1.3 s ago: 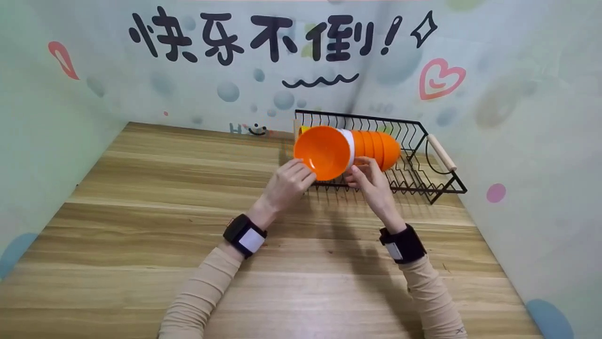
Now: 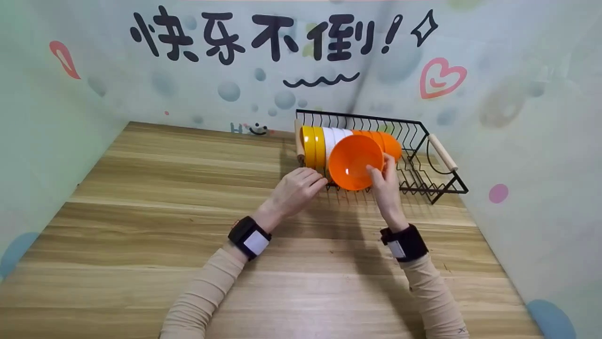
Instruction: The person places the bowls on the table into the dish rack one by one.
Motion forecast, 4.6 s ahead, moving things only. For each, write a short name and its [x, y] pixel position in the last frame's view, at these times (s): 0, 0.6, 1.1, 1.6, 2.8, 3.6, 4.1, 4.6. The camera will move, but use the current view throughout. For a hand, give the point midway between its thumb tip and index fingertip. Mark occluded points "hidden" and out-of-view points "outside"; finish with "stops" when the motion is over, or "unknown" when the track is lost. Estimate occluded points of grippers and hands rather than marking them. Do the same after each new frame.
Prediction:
orange plastic bowl: [357, 162] [377, 157] [414, 138] [418, 132] [396, 152] stops
right hand: [370, 153] [392, 148] [428, 128] [418, 113] [393, 129] stops

